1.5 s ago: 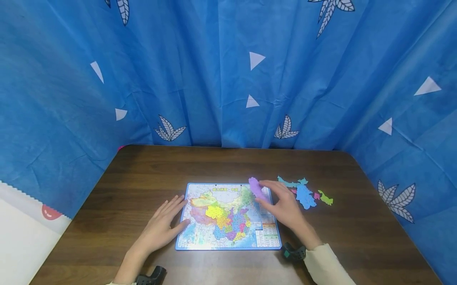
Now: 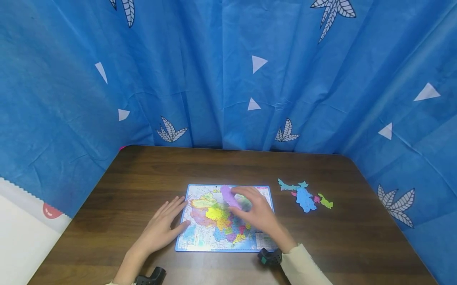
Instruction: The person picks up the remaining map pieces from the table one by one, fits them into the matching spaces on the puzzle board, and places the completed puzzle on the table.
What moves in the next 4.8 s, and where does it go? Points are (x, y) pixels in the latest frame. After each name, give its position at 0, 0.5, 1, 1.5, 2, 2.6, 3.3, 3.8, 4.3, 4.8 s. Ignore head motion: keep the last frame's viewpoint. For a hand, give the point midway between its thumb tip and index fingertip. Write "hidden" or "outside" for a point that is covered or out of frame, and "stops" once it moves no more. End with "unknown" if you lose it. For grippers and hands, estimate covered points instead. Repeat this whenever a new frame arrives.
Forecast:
purple map puzzle piece: (230, 197) (225, 200) (222, 202) (221, 205) (219, 207) stops
right hand: (229, 202) (223, 204) (220, 206) (218, 209) (217, 212) stops

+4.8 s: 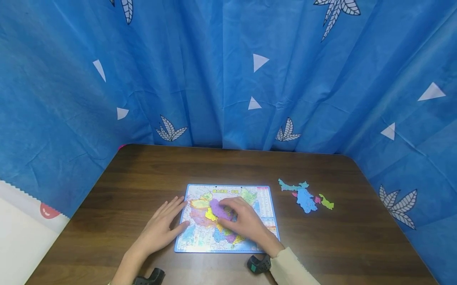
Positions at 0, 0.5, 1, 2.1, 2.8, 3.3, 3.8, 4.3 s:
purple map puzzle piece: (220, 210) (214, 212) (206, 215) (201, 217) stops
right hand: (217, 215) (210, 216) (204, 218) (198, 222) stops

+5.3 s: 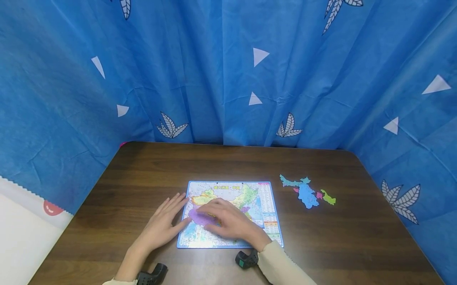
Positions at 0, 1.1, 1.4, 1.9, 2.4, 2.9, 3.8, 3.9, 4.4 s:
right hand: (198, 221) (201, 222) (201, 220) (201, 219) (203, 220) (205, 219) (210, 210) (212, 209) (230, 207)

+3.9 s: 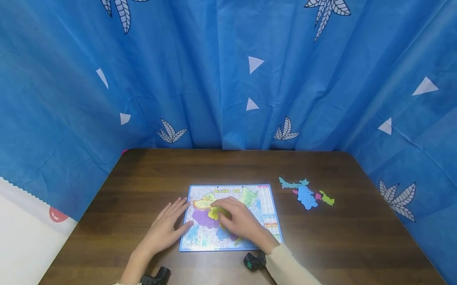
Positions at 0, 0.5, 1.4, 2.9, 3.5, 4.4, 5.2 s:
right hand: (213, 212) (230, 209) (256, 202) (287, 195) (297, 193) (304, 193) (301, 187)

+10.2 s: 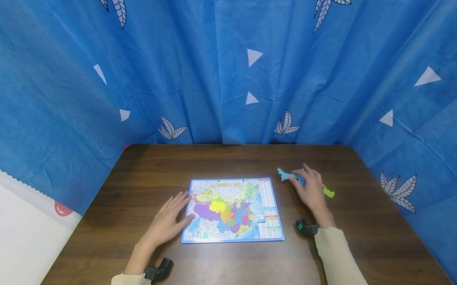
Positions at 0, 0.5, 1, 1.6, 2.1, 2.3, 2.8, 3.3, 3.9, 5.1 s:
long light-blue map puzzle piece: (291, 176) (289, 174) (286, 175) (282, 175) (278, 175) (275, 176) (272, 177) (267, 178) (262, 179) (248, 183)
right hand: (293, 176) (291, 175) (288, 175) (283, 176) (278, 177) (277, 178) (273, 178) (269, 179) (264, 180) (248, 184)

